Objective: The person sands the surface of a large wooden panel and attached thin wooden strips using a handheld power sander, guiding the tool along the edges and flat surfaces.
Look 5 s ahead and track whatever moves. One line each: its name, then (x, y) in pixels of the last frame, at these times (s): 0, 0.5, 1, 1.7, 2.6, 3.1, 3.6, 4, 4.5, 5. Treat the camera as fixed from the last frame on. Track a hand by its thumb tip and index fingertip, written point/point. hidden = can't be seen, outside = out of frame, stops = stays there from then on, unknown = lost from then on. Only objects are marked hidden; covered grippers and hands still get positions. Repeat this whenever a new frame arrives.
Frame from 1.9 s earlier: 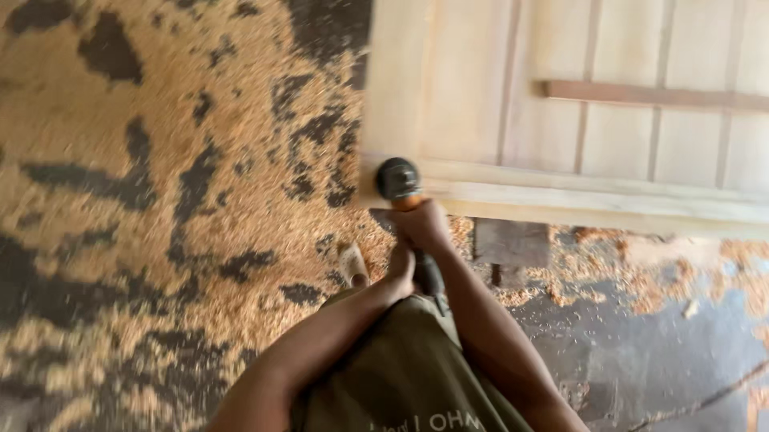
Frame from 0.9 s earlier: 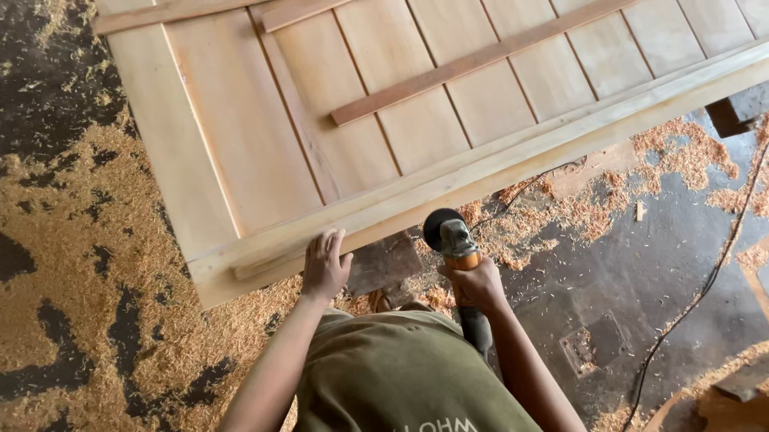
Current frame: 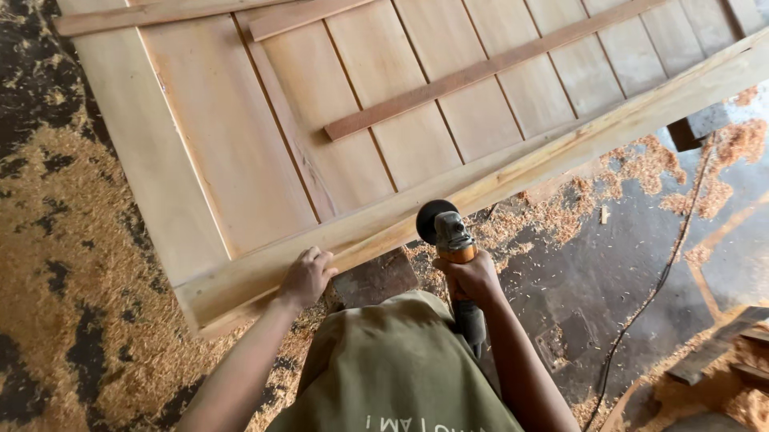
orange and black disc sander: (457, 256) (463, 256) (522, 246) (590, 227) (570, 183) (604, 172) (618, 161) (610, 168) (613, 168) (672, 142)
long thin pale wooden strip: (511, 175) (472, 181) (498, 187) (492, 181) (484, 190) (498, 179) (511, 187) (499, 185) (511, 184) (536, 173)
left hand: (333, 268)/(327, 259) (308, 268)/(300, 257) (364, 255)/(355, 233) (461, 211)/(463, 188) (475, 203)/(466, 196) (475, 208)/(468, 197) (497, 200)/(492, 198) (502, 190)/(498, 187) (518, 189)/(514, 185) (516, 190)/(513, 190)
right hand: (438, 266)/(449, 267) (444, 265)/(456, 262) (503, 253)/(511, 250) (570, 233)/(578, 233) (558, 195)/(562, 194) (600, 185)/(597, 179) (617, 176)/(612, 172) (608, 181)/(606, 180) (611, 179)/(611, 179) (661, 150)/(666, 152)

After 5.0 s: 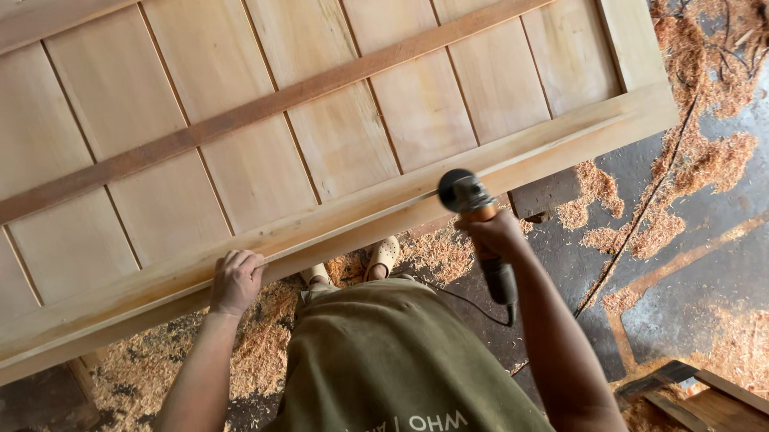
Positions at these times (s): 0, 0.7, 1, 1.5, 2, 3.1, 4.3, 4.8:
orange and black disc sander: (481, 218) (508, 200) (487, 205) (446, 226) (535, 193) (669, 175) (462, 246) (389, 261)
long thin pale wooden strip: (312, 238) (314, 240) (304, 244) (294, 245) (296, 242) (327, 245) (325, 236) (304, 243)
left hand: (265, 265)/(263, 264) (273, 262)/(269, 261) (273, 260)/(269, 260) (267, 261)/(264, 260) (241, 271)/(239, 275) (258, 272)/(259, 269) (287, 263)/(285, 248) (288, 255)/(285, 249)
right hand: (460, 229)/(474, 229) (487, 201)/(498, 204) (464, 207)/(475, 208) (427, 235)/(444, 235) (514, 200)/(525, 200) (665, 153)/(665, 162) (444, 258)/(451, 249) (373, 281)/(392, 274)

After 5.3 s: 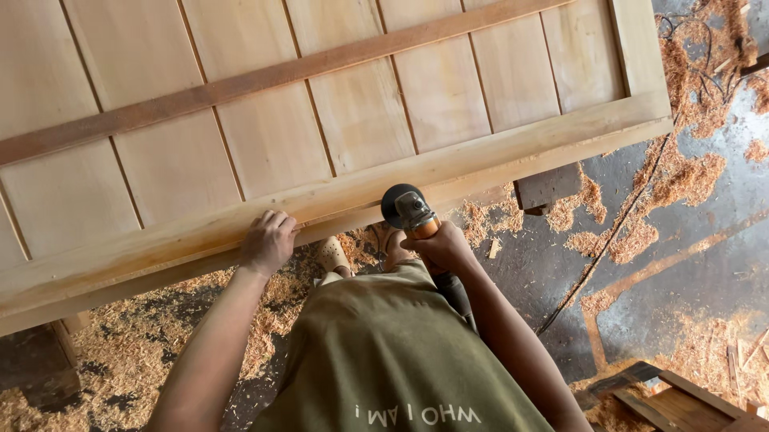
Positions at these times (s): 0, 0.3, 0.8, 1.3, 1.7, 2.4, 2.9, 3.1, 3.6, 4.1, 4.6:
orange and black disc sander: (424, 230) (459, 218) (521, 200) (578, 180) (615, 169) (659, 165) (664, 167) (644, 163) (566, 179) (465, 212) (398, 223)
long thin pale wooden strip: (324, 214) (327, 214) (325, 216) (318, 213) (297, 225) (302, 233) (315, 225) (322, 225) (328, 218) (323, 218) (312, 213)
left hand: (297, 227)/(293, 227) (294, 228)/(292, 226) (287, 234)/(284, 231) (277, 231)/(273, 227) (261, 239)/(256, 237) (267, 242)/(259, 241) (277, 239)/(272, 243) (282, 237)/(278, 239) (286, 232)/(284, 233) (299, 225)/(297, 226) (307, 218)/(303, 218)
right hand: (407, 245)/(424, 244) (438, 233)/(452, 231) (500, 208)/(512, 211) (559, 183)/(564, 188) (597, 166)/(602, 169) (653, 148)/(656, 154) (658, 151)/(654, 158) (634, 155)/(635, 159) (550, 184)/(557, 186) (447, 223)/(461, 225) (382, 239)/(401, 239)

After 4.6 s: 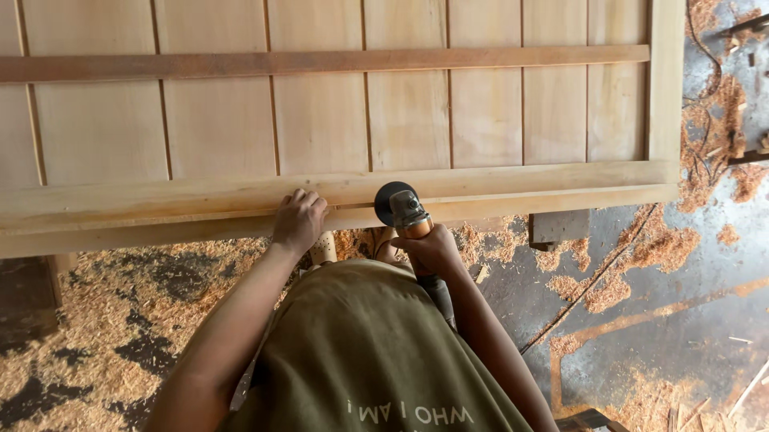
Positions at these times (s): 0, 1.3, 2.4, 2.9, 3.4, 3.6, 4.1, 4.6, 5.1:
orange and black disc sander: (416, 232) (620, 224) (600, 235) (597, 217) (605, 238) (588, 252) (518, 245) (489, 245) (470, 238)
long thin pale wooden strip: (330, 205) (347, 210) hidden hidden hidden (366, 129) (383, 179) (370, 182) (371, 182)
left hand: (325, 209)/(321, 209) (311, 217)/(308, 211) outside unknown
right hand: (398, 244)/(415, 247) (612, 215)/(613, 221) (599, 232)/(589, 221) (599, 211)/(588, 199) (607, 240)/(591, 220) (587, 257)/(571, 236) (510, 244)/(509, 231) (479, 241)/(479, 231) (457, 239)/(459, 230)

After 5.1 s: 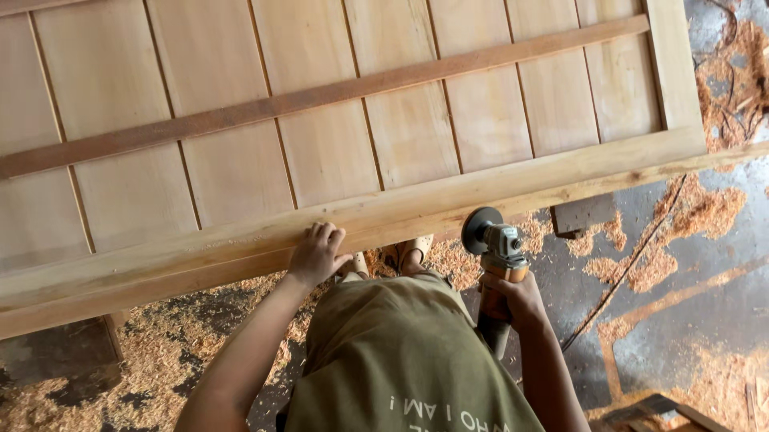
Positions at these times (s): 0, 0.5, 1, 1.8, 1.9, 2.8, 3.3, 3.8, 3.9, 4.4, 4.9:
orange and black disc sander: (500, 276) (503, 279) (460, 266) (427, 255) (433, 254) (569, 223) (515, 227) (423, 245) (412, 248) (433, 247) (522, 232)
long thin pale wooden strip: (390, 226) (390, 226) (379, 228) (373, 229) (376, 229) (387, 227) (386, 224) (367, 229) (360, 231) (376, 228) (387, 227)
left hand: (352, 257)/(339, 234) (333, 251)/(320, 229) (350, 242)/(342, 232) (332, 245)/(326, 244) (333, 245)/(326, 243) (334, 247)/(330, 244) (334, 244)/(329, 242) (333, 243)/(326, 241) (333, 243)/(326, 240) (329, 246)/(321, 244) (318, 253)/(312, 250)
right hand: (486, 279)/(487, 268) (486, 283)/(488, 272) (442, 276)/(451, 271) (407, 272)/(427, 266) (414, 272)/(434, 265) (554, 211)/(559, 212) (497, 230)/(506, 225) (405, 262)/(420, 257) (394, 266)/(409, 258) (417, 265)/(432, 260) (505, 242)/(516, 242)

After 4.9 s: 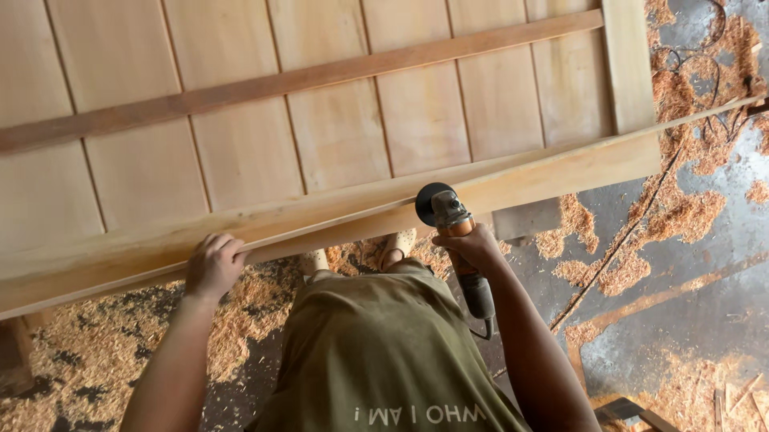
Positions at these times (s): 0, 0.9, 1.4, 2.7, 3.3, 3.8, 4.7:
orange and black disc sander: (457, 233) (561, 205) (610, 189) (445, 231) (438, 227) (488, 218) (603, 183)
long thin pale wooden strip: (324, 224) (384, 208) (392, 207) (249, 228) (261, 233) (276, 233) (286, 232)
left hand: (247, 251)/(242, 249) (403, 210)/(398, 205) (404, 209)/(400, 205) (234, 245)/(230, 236) (330, 220)/(328, 222) (324, 223)/(320, 221) (317, 229)/(314, 228)
right hand: (437, 243)/(452, 244) (544, 209)/(549, 208) (596, 180)/(599, 181) (426, 246)/(436, 242) (422, 245)/(436, 240) (470, 230)/(480, 226) (587, 180)/(589, 183)

